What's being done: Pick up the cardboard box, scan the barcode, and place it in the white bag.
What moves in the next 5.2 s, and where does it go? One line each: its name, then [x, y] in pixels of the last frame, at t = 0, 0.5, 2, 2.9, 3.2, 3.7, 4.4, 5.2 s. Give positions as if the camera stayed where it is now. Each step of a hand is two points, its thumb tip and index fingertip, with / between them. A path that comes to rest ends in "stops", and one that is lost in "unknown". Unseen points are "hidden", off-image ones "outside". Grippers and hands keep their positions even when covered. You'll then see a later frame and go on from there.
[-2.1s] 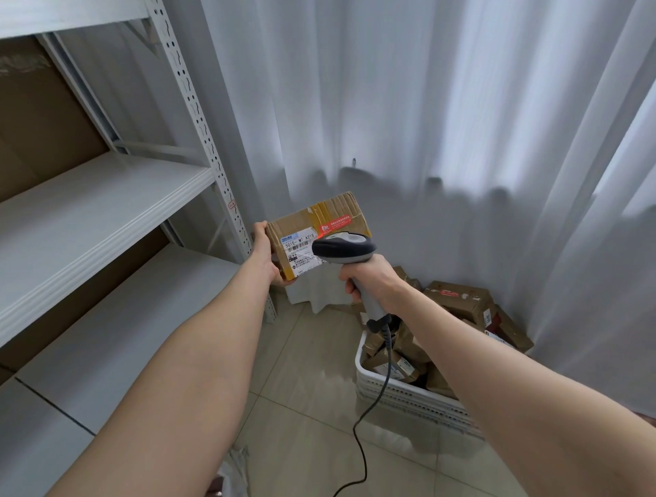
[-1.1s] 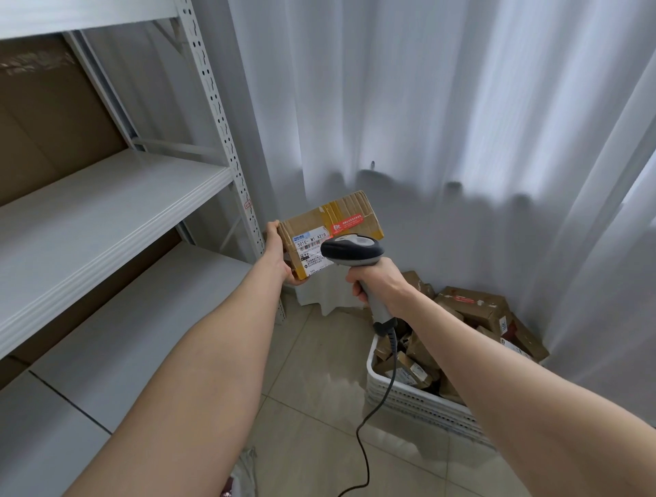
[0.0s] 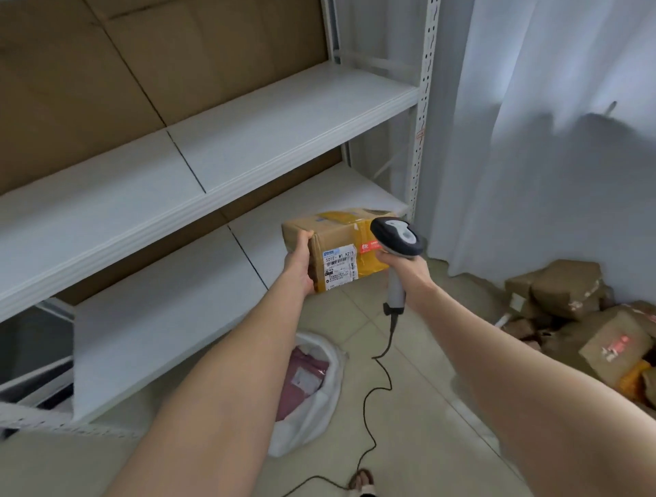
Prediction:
corded barcode scanner: [397, 252] [299, 309] [288, 369] [299, 364] [320, 347] [427, 344] outside outside
cardboard box with yellow tape: [343, 247] [250, 321] [262, 376] [259, 368] [259, 368] hidden hidden hidden
left hand: [317, 228]/[319, 247] [237, 312]/[237, 321] [270, 389]/[276, 366] [270, 368]/[270, 361] [286, 346]/[290, 337] [378, 315]/[389, 309] outside outside/[654, 385]
right hand: [373, 254]/[382, 249] [282, 314]/[288, 312] [280, 372]/[284, 371] [292, 369]/[294, 371] [312, 352]/[313, 353] [409, 335]/[413, 339] outside outside

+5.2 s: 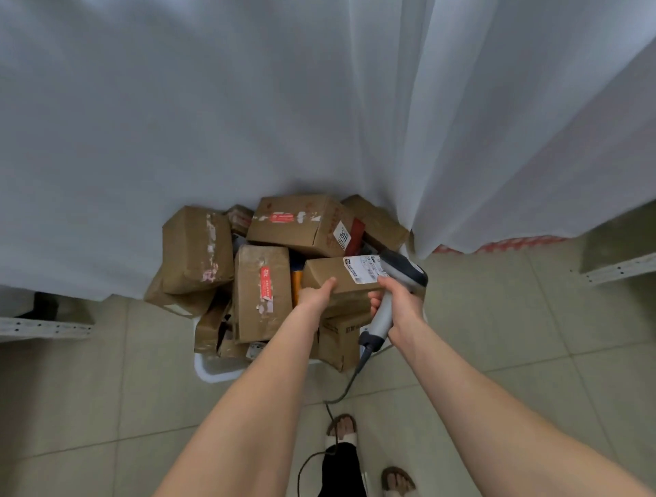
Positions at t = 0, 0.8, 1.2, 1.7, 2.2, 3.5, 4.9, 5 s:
corded barcode scanner: [396, 285] [422, 249] [460, 287] hidden hidden hidden hidden hidden
long narrow cardboard box: [346, 281] [311, 186] [235, 120] outside outside outside outside outside
left hand: [334, 278]/[315, 294] [272, 224]/[233, 244] unknown
right hand: [374, 280]/[372, 288] [358, 243]/[381, 245] unknown

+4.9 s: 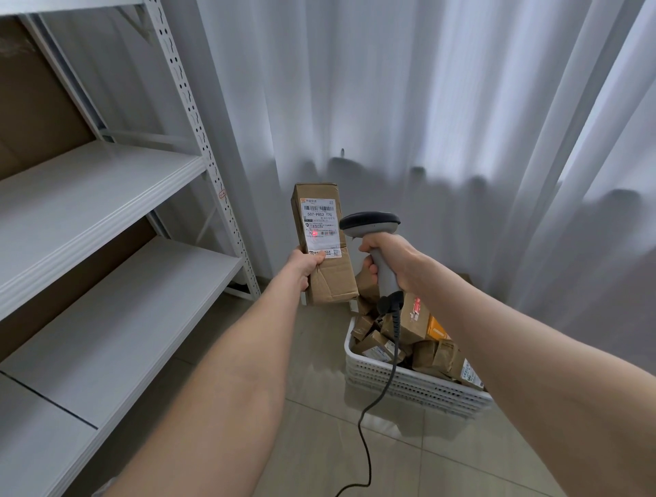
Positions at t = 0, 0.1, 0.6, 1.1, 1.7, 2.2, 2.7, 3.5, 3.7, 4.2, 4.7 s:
corded barcode scanner: [374, 239] [374, 240] [376, 251] [379, 311] [176, 445] [130, 489] [193, 477] [210, 457] [209, 458] [230, 424] [326, 381]
long narrow cardboard box: [324, 242] [324, 243] [322, 249] [318, 312] [107, 484] outside outside [193, 483] stops
left hand: [326, 254]/[318, 250] [325, 256]/[318, 251] [325, 264]/[315, 260] [324, 326]/[300, 323] [113, 494]/[107, 495] outside outside [186, 485]/[179, 482] [181, 482]/[178, 477] [186, 434]/[193, 423] [277, 372]/[280, 359]
right hand: [361, 251]/[361, 249] [361, 252]/[360, 251] [362, 265]/[360, 264] [360, 326]/[361, 327] [155, 469]/[165, 467] outside [186, 491]/[186, 490] [202, 468]/[204, 467] [201, 471]/[202, 470] [217, 437]/[219, 435] [306, 383]/[311, 386]

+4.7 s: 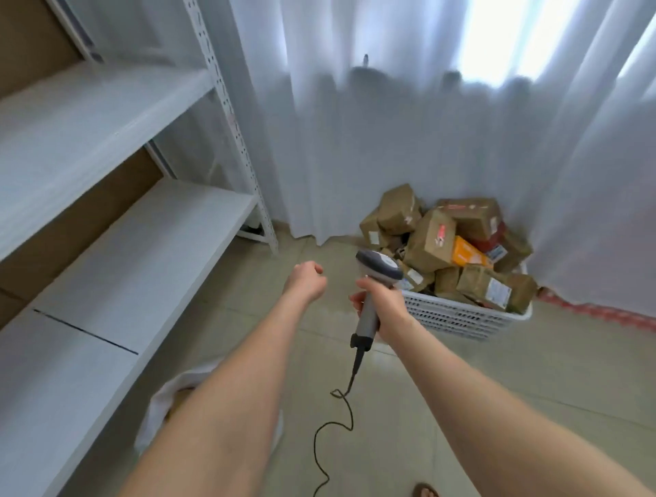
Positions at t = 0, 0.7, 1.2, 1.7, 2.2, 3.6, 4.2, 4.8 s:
corded barcode scanner: [376, 281] [580, 215] [546, 187] [515, 190] [504, 193] [548, 111] [569, 112] [596, 92]
cardboard box with red stripe: [470, 218] [470, 218] [470, 218] [466, 214] [464, 217] [510, 174] [482, 151] [486, 135]
left hand: [320, 281]/[320, 271] [498, 215]/[489, 209] [499, 185]/[487, 183] [492, 200]/[471, 207] [486, 200]/[471, 214] [525, 120]/[515, 148] [500, 110]/[504, 141] [491, 100]/[497, 133]
right hand: [356, 284]/[361, 287] [558, 209]/[556, 217] [533, 182]/[530, 192] [506, 194]/[510, 197] [500, 199]/[498, 203] [540, 123]/[541, 117] [562, 121]/[558, 121] [585, 102]/[583, 101]

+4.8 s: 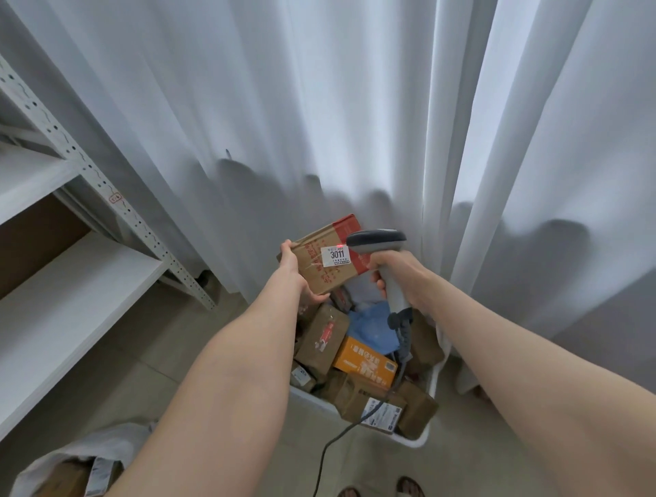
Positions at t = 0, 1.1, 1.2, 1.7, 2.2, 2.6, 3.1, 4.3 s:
corded barcode scanner: [381, 256] [397, 241] [395, 237] [393, 239] [383, 238] [380, 240] [376, 241] [373, 235]
cardboard box with red stripe: [328, 255] [337, 247] [337, 245] [335, 237] [340, 244] [334, 249] [328, 253] [323, 251]
left hand: [293, 238]/[313, 268] [302, 264]/[314, 272] [305, 254]/[317, 267] [311, 244]/[313, 257] [319, 251]/[313, 250] [312, 257]/[304, 255] [306, 260]/[299, 259] [302, 258]/[298, 257]
right hand: [368, 268]/[365, 267] [368, 248]/[375, 245] [367, 250]/[376, 243] [372, 247]/[377, 240] [367, 248]/[364, 248] [365, 252]/[364, 251] [363, 253]/[361, 252] [358, 247]/[356, 246]

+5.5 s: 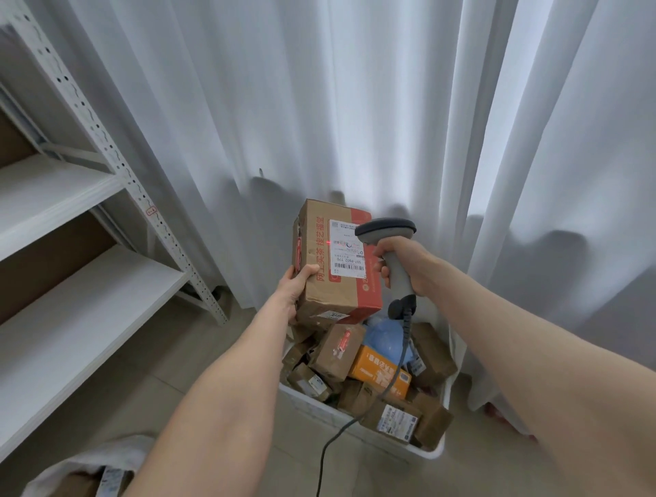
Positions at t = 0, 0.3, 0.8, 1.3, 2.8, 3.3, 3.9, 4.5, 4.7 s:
corded barcode scanner: [390, 246] [407, 261] [409, 289] [279, 326] outside outside outside outside outside
cardboard box with red stripe: [337, 261] [341, 275] [342, 297] [224, 353] outside outside outside outside outside
white woven bag: [90, 468] [90, 468] [90, 468] [90, 468] [90, 468] [90, 468] outside outside outside
left hand: [320, 265]/[310, 268] [320, 281]/[311, 281] [320, 306]/[307, 305] [194, 363]/[190, 366] outside outside outside outside outside
right hand: [374, 257]/[374, 256] [389, 271]/[393, 271] [391, 303]/[388, 303] [256, 339]/[261, 338] outside outside outside outside outside

